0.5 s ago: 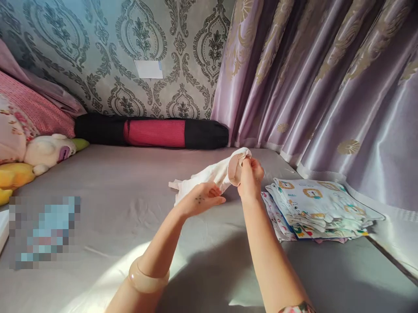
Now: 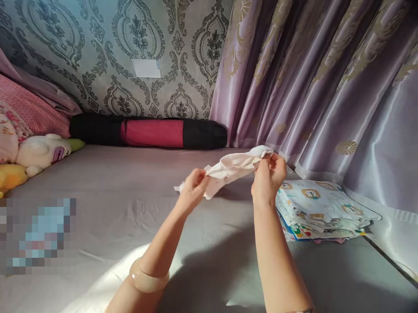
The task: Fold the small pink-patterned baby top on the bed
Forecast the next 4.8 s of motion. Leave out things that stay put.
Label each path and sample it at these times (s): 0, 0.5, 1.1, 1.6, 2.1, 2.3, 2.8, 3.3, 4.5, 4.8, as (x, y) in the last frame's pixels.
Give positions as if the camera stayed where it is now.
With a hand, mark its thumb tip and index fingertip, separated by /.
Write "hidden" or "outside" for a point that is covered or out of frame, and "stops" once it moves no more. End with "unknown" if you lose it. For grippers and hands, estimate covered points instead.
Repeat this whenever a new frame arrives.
small pink-patterned baby top: (230, 170) (203, 205) (201, 213) (192, 211) (173, 182) (181, 154) (176, 150) (172, 171) (183, 143) (166, 168)
left hand: (212, 176)/(208, 179) (153, 159)/(147, 154) (180, 178)/(175, 179) (163, 180)/(160, 177) unknown
right hand: (266, 152)/(263, 154) (245, 167)/(239, 163) (227, 175)/(226, 180) (225, 179)/(224, 180) (226, 135)/(221, 138) (225, 128)/(221, 130) (223, 124)/(219, 126) (208, 134)/(212, 137) (229, 119)/(223, 121) (236, 107)/(231, 110)

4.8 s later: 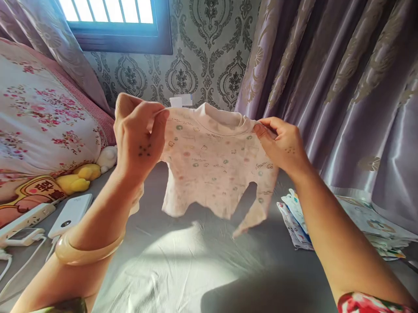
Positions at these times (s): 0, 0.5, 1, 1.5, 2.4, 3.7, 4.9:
small pink-patterned baby top: (210, 162) (209, 223) (208, 221) (206, 206) (207, 204) stops
left hand: (166, 117)/(169, 117) (190, 180)/(191, 182) (190, 179)/(192, 181) (191, 172)/(191, 174) (205, 174)/(206, 173) (234, 189)/(232, 182) (164, 183)/(158, 179)
right hand: (253, 128)/(249, 129) (229, 183)/(228, 185) (226, 183)/(226, 185) (224, 175)/(223, 177) (231, 172)/(231, 180) (257, 184)/(261, 183) (233, 182)/(229, 180)

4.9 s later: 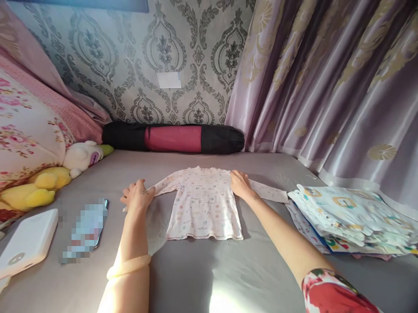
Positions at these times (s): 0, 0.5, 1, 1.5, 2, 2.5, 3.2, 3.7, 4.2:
left hand: (153, 186)/(146, 181) (146, 198)/(142, 198) unknown
right hand: (235, 179)/(229, 176) (207, 175)/(212, 170) (183, 176)/(181, 173) (175, 179)/(179, 173) (157, 182)/(163, 175) (169, 181)/(169, 175) (202, 176)/(205, 170) (234, 190)/(232, 196) (234, 226)/(242, 238)

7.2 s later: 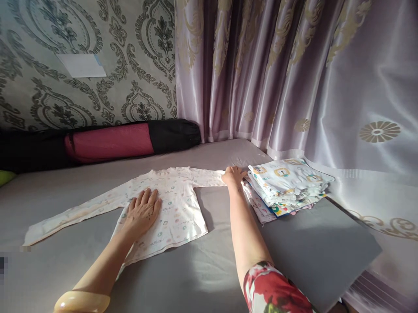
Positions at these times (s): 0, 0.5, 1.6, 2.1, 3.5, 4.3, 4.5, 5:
small pink-patterned baby top: (167, 209) (165, 205) (169, 206) (168, 208) (171, 207) (161, 211) (163, 212) (158, 213)
left hand: (157, 201)/(155, 191) (179, 186)/(182, 179) unknown
right hand: (228, 175)/(227, 172) (209, 163)/(210, 165) (197, 159)/(197, 158) (175, 165)/(169, 170) (181, 180)/(186, 172) (170, 175)/(178, 168) (165, 176)/(171, 168) (156, 181)/(158, 171)

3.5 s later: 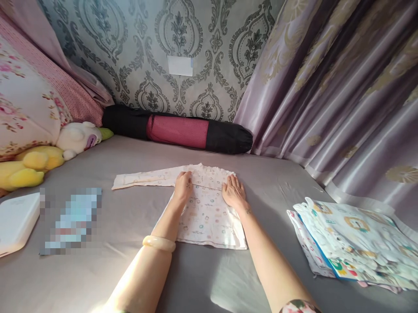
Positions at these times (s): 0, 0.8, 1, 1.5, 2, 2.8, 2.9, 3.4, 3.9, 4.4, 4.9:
small pink-patterned baby top: (209, 205) (200, 205) (202, 206) (199, 206) (199, 206) (201, 203) (201, 204) (206, 205) stops
left hand: (188, 180)/(193, 174) (162, 172)/(163, 172) (150, 172)/(145, 171) (134, 179)/(113, 183) (130, 177)/(126, 176) (152, 150)/(150, 146) (161, 148)/(158, 147) (207, 162)/(211, 160) (188, 178)/(193, 169) (201, 178)/(202, 171) (201, 179)/(199, 172)
right hand: (225, 183)/(229, 177) (217, 175)/(223, 171) (212, 174)/(216, 168) (204, 176)/(206, 167) (184, 178)/(186, 172) (166, 180)/(176, 166) (177, 170)/(181, 164) (230, 165)/(212, 169) (224, 176)/(222, 174) (209, 180)/(207, 171) (206, 181)/(205, 174)

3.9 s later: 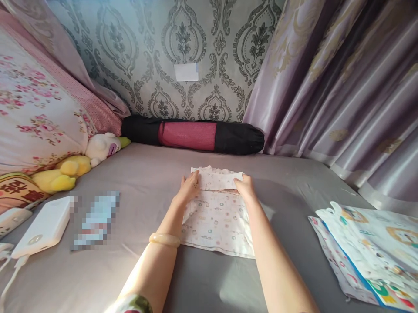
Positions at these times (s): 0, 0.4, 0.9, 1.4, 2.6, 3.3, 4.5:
small pink-patterned baby top: (217, 209) (216, 210) (215, 210) (215, 209) (214, 213) (216, 192) (218, 183)
left hand: (197, 181)/(202, 172) (209, 182)/(211, 174) (210, 182)/(208, 175) (207, 181)/(205, 176) (182, 234)/(184, 212) (182, 191)/(185, 189) (193, 169)/(192, 173)
right hand: (233, 179)/(233, 177) (218, 183)/(216, 173) (215, 184)/(214, 177) unknown

